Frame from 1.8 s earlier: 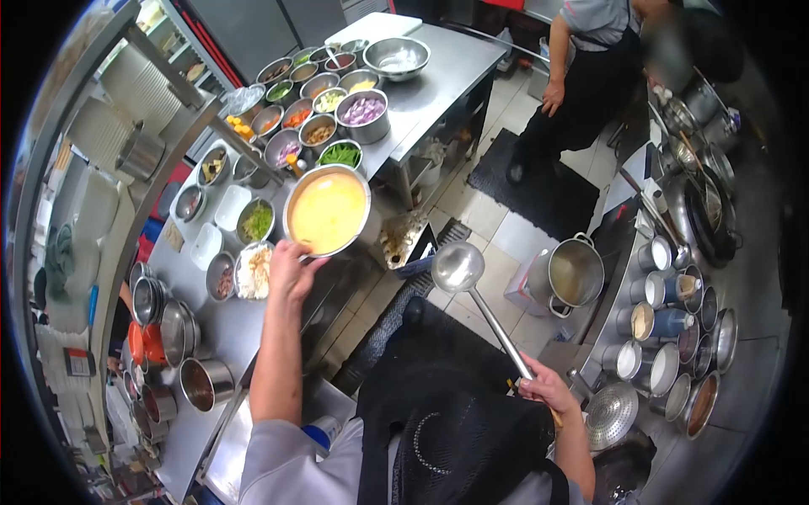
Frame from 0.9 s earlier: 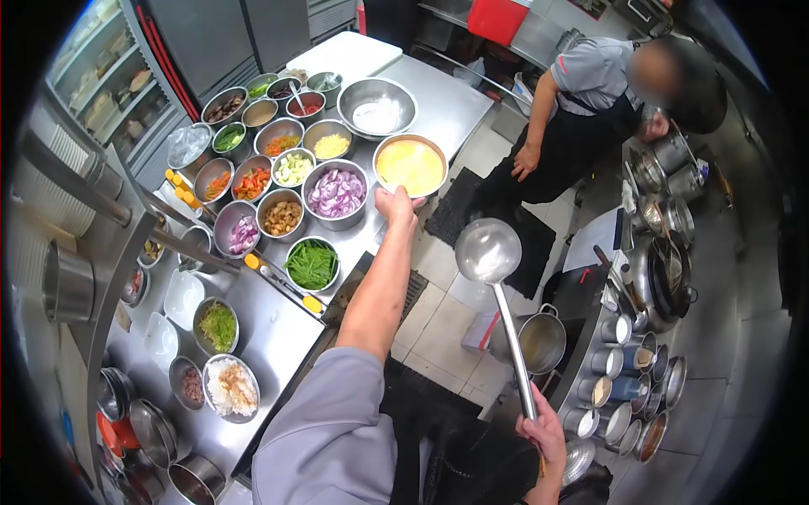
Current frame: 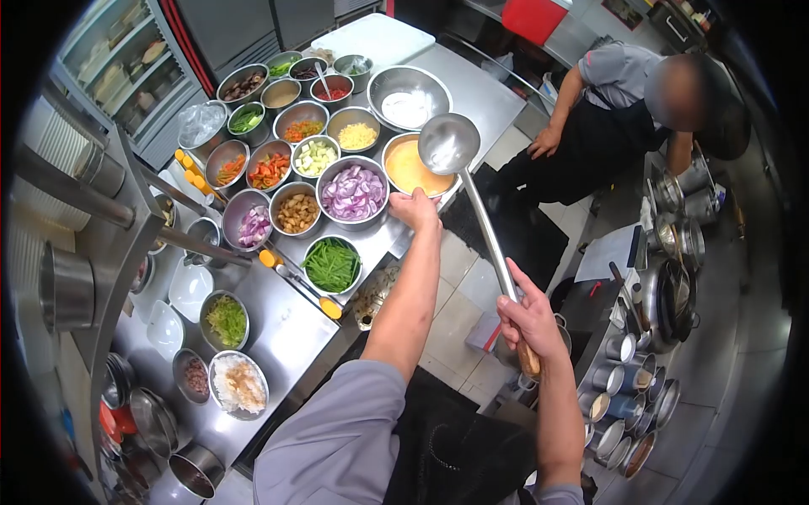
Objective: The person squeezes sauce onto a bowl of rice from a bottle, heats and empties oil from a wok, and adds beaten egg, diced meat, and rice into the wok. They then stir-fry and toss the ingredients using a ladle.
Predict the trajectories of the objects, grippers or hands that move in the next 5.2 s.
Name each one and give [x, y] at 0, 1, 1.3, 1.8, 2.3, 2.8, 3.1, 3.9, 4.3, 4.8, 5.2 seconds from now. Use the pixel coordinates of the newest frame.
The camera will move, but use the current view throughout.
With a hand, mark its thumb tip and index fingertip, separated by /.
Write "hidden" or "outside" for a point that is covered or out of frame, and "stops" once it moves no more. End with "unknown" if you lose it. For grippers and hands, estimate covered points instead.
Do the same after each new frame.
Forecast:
long steel ladle with wooden grip: [466, 179] [438, 215] [433, 231] [424, 267] [424, 267] [448, 249] [455, 245] [497, 297] [584, 458] outside outside
small steel bowl for diced meat: [192, 375] [192, 375] [192, 375] [192, 375] [193, 377] [161, 401] [200, 367] [414, 274] [531, 329] [570, 502] outside
left hand: [420, 187]/[411, 194] [417, 287]/[412, 274] [365, 374]/[364, 369] [266, 453]/[264, 454] [193, 402]/[195, 393] [171, 429]/[163, 423] [200, 404]/[193, 398] [404, 295]/[391, 296] [519, 349]/[510, 343] outside/[562, 500] outside
right hand: [501, 300]/[508, 264] [472, 296]/[471, 267] [474, 300]/[467, 272] [483, 285]/[486, 306] [470, 298]/[469, 305] [479, 299]/[472, 281] [481, 300]/[476, 277] [527, 386]/[519, 357] outside/[559, 491] outside outside

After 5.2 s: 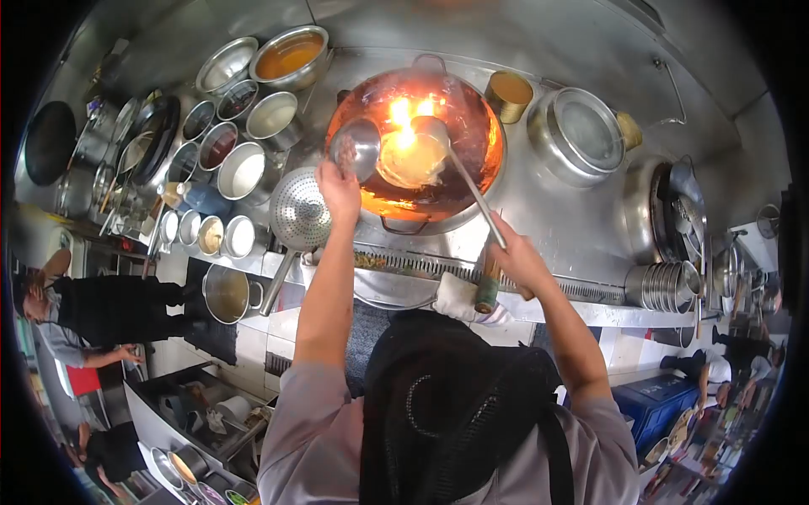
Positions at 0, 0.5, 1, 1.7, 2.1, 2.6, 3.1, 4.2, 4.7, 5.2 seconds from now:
long steel ladle with wooden grip: [455, 159] [490, 160] [461, 170] [388, 236] [399, 212] [413, 184] [438, 157] [448, 143] [481, 154] [489, 154]
small steel bowl for diced meat: [355, 149] [413, 125] [273, 230] outside outside stops
steel bowl for rice: outside outside outside outside outside [324, 503] [285, 363] [318, 213] [359, 125] [425, 108]
left hand: [345, 170]/[340, 167] [387, 144]/[389, 139] [283, 257]/[281, 261] outside outside outside [290, 395]/[278, 386] [310, 251]/[299, 240] [349, 150]/[344, 140] [400, 129]/[403, 126]
right hand: [496, 252]/[493, 212] [572, 257]/[552, 225] [514, 239]/[507, 212] [447, 241]/[465, 256] [463, 233]/[448, 213] [461, 240]/[462, 220] [473, 233]/[473, 202] [481, 239]/[484, 206] [542, 248]/[528, 210] [545, 260]/[540, 227]

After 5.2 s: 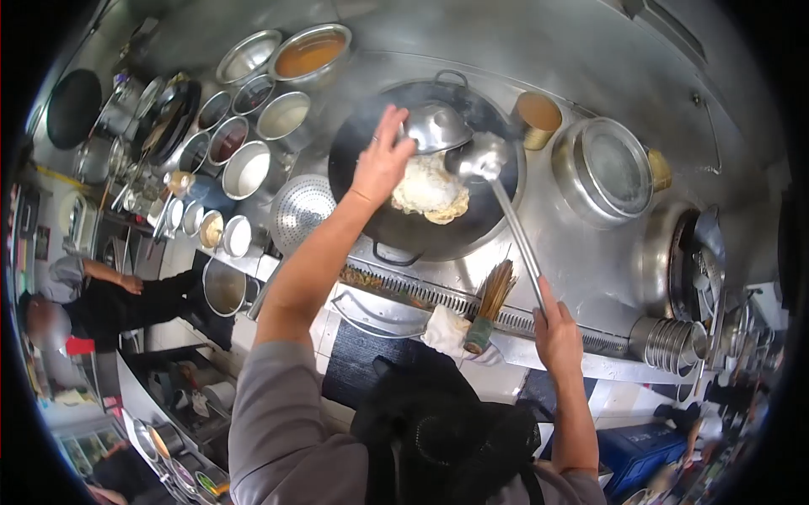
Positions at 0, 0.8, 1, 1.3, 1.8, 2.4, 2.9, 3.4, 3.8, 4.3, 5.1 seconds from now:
long steel ladle with wooden grip: [498, 189] [430, 266] [409, 247] [409, 249] [442, 214] [396, 186] [436, 198] [415, 309] [409, 325] [408, 209] [397, 198]
steel bowl for rice: [434, 129] [257, 496] outside outside hidden hidden hidden hidden hidden hidden hidden
large black wok: [423, 167] [423, 167] [423, 167] [423, 167] [423, 167] [423, 167] [424, 165] [407, 204] [400, 235] [418, 176] [421, 164]
bunched white cloth: [311, 285] [311, 285] [311, 285] [311, 285] [311, 285] [364, 268] [405, 260] [390, 299] [376, 338] [393, 277] [398, 254]
left hand: [401, 151]/[405, 148] [273, 501]/[275, 499] outside outside [310, 290]/[294, 279] [340, 249]/[364, 248] [404, 247]/[409, 245] [386, 290]/[396, 287] [373, 329]/[379, 320] [388, 268]/[388, 261] [396, 245]/[396, 236]
right hand: [541, 317]/[542, 280] [453, 317]/[455, 278] [461, 318]/[470, 284] [463, 321]/[461, 289] [481, 300]/[484, 268] [434, 283]/[450, 256] [474, 323]/[485, 288] [499, 400]/[496, 360] [500, 414]/[493, 378] [439, 370]/[451, 333] [429, 296]/[433, 262]

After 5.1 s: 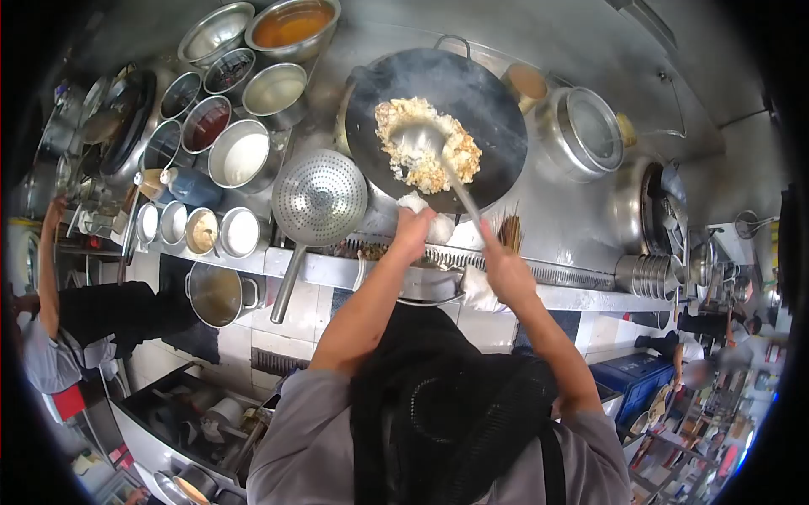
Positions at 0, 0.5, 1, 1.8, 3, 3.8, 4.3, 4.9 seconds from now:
long steel ladle with wooden grip: [445, 164] [446, 130] [471, 180] [472, 196] [482, 254] [477, 169] [444, 186] [441, 170]
large black wok: [435, 131] [436, 132] [439, 131] [436, 176] [439, 182] [441, 132] stops
bunched white cloth: [430, 221] [430, 220] [429, 220] [422, 299] [427, 264] [424, 221] stops
left hand: [433, 212]/[428, 203] [427, 209]/[423, 203] [436, 207]/[432, 203] [430, 295]/[427, 278] [429, 257]/[431, 250] [428, 213]/[426, 205] [431, 208]/[425, 199] [430, 205]/[425, 197]
right hand: [489, 254]/[489, 222] [487, 245]/[491, 207] [508, 266]/[513, 232] [514, 279]/[516, 254] [567, 329]/[557, 296] [520, 253]/[520, 219] [487, 266]/[488, 241] [488, 255]/[487, 225]

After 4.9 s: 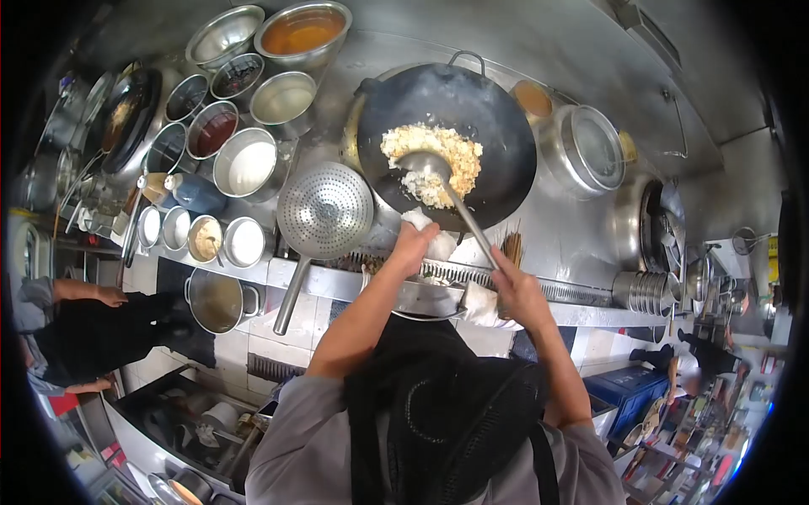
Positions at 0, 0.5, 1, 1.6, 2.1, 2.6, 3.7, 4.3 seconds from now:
long steel ladle with wooden grip: [450, 191] [458, 197] [453, 174] [442, 179] [454, 207] [451, 181] [477, 165] [502, 276]
large black wok: [446, 148] [447, 148] [446, 147] [448, 147] [449, 148] [449, 147] [450, 146] [451, 209]
bunched white cloth: [434, 236] [434, 236] [432, 235] [432, 235] [431, 237] [431, 237] [432, 235] [435, 311]
left hand: [436, 223]/[431, 214] [437, 229]/[430, 218] [435, 228]/[430, 217] [438, 228]/[432, 218] [437, 229]/[427, 218] [434, 230]/[424, 220] [437, 224]/[431, 217] [440, 277]/[431, 259]
right hand: [492, 276]/[493, 247] [495, 279]/[497, 254] [488, 261]/[489, 236] [482, 257]/[484, 233] [497, 296]/[497, 269] [493, 281]/[493, 254] [504, 261]/[511, 232] [574, 359]/[566, 333]

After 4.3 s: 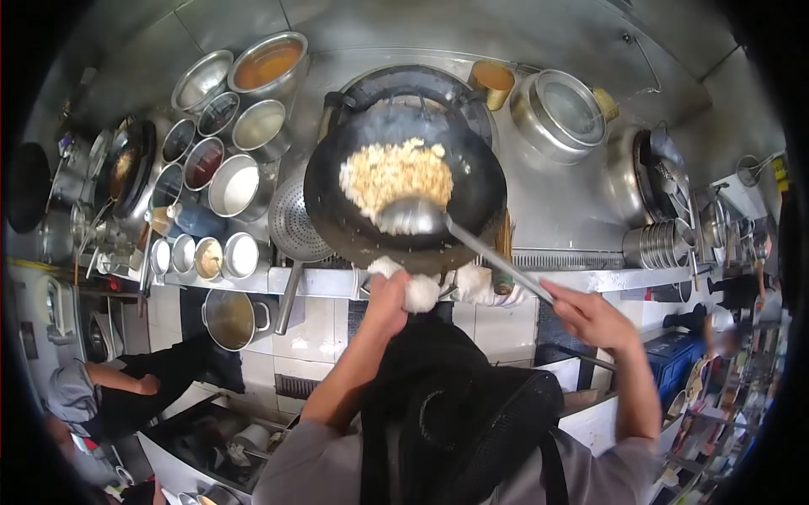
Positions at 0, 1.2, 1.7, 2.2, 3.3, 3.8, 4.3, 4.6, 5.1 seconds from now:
long steel ladle with wooden grip: [459, 234] [425, 148] [439, 156] [438, 165] [399, 146] [403, 156] [448, 239] [439, 180] [444, 198]
large black wok: [406, 184] [415, 146] [405, 136] [405, 136] [405, 137] [407, 135] [404, 185] [417, 167] [420, 177]
bunched white cloth: [410, 285] [412, 241] [408, 222] [410, 224] [409, 221] [409, 221] [408, 281] [424, 278] [419, 301]
left hand: [406, 250]/[399, 236] [411, 235]/[404, 221] [407, 212]/[402, 206] [408, 216]/[398, 205] [407, 214]/[404, 206] [408, 211]/[402, 203] [405, 256]/[407, 244] [426, 273]/[421, 256] [421, 285]/[415, 271]
right hand: [558, 310]/[545, 284] [491, 253]/[490, 219] [490, 238]/[489, 209] [488, 246]/[487, 219] [447, 220]/[445, 191] [453, 219]/[451, 193] [553, 298]/[535, 274] [500, 253]/[496, 229] [505, 260]/[499, 231]

